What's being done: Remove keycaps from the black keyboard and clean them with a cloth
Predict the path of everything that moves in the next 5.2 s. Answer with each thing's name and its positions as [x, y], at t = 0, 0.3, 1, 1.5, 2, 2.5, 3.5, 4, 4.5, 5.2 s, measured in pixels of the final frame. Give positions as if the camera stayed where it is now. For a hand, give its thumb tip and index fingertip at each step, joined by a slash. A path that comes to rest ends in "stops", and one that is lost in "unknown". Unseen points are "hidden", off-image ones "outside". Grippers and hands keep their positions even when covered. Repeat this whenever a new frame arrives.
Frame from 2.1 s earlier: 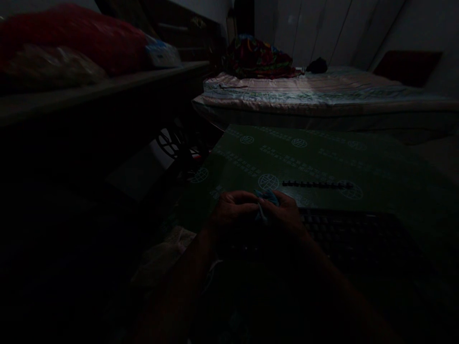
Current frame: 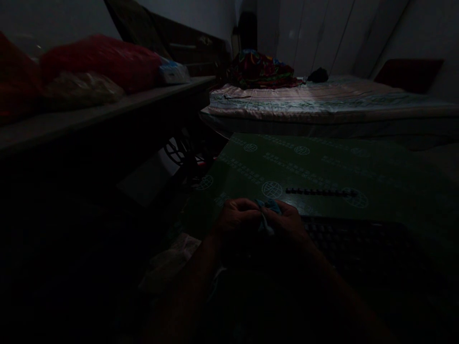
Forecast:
left hand: [262, 213]/[259, 212] [260, 212]/[259, 209] [260, 209]/[259, 205] [260, 207]/[258, 205] [259, 203]/[256, 202] [260, 209]/[258, 207] [260, 211]/[259, 207] [261, 211]/[259, 207] [262, 213]/[260, 209] [264, 219]/[261, 210]

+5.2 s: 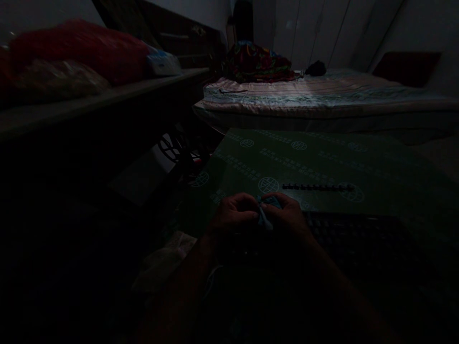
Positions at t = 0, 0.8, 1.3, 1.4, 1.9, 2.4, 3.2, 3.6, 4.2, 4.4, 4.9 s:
left hand: [259, 215]/[257, 207] [258, 214]/[258, 204] [259, 216]/[264, 197] [260, 215]/[263, 197] [264, 213]/[262, 200] [261, 212]/[266, 209] [260, 218]/[264, 213] [261, 217]/[263, 212] [262, 215]/[260, 211] [261, 215]/[261, 212] [264, 214]/[261, 208]

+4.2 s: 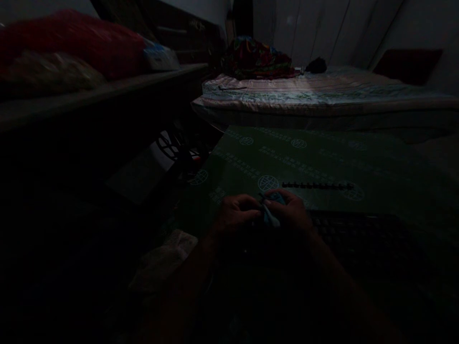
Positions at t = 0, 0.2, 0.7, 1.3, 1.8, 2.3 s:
left hand: [261, 213]/[259, 209] [260, 214]/[260, 211] [263, 213]/[260, 206] [263, 214]/[261, 205] [262, 213]/[261, 204] [264, 216]/[262, 198]

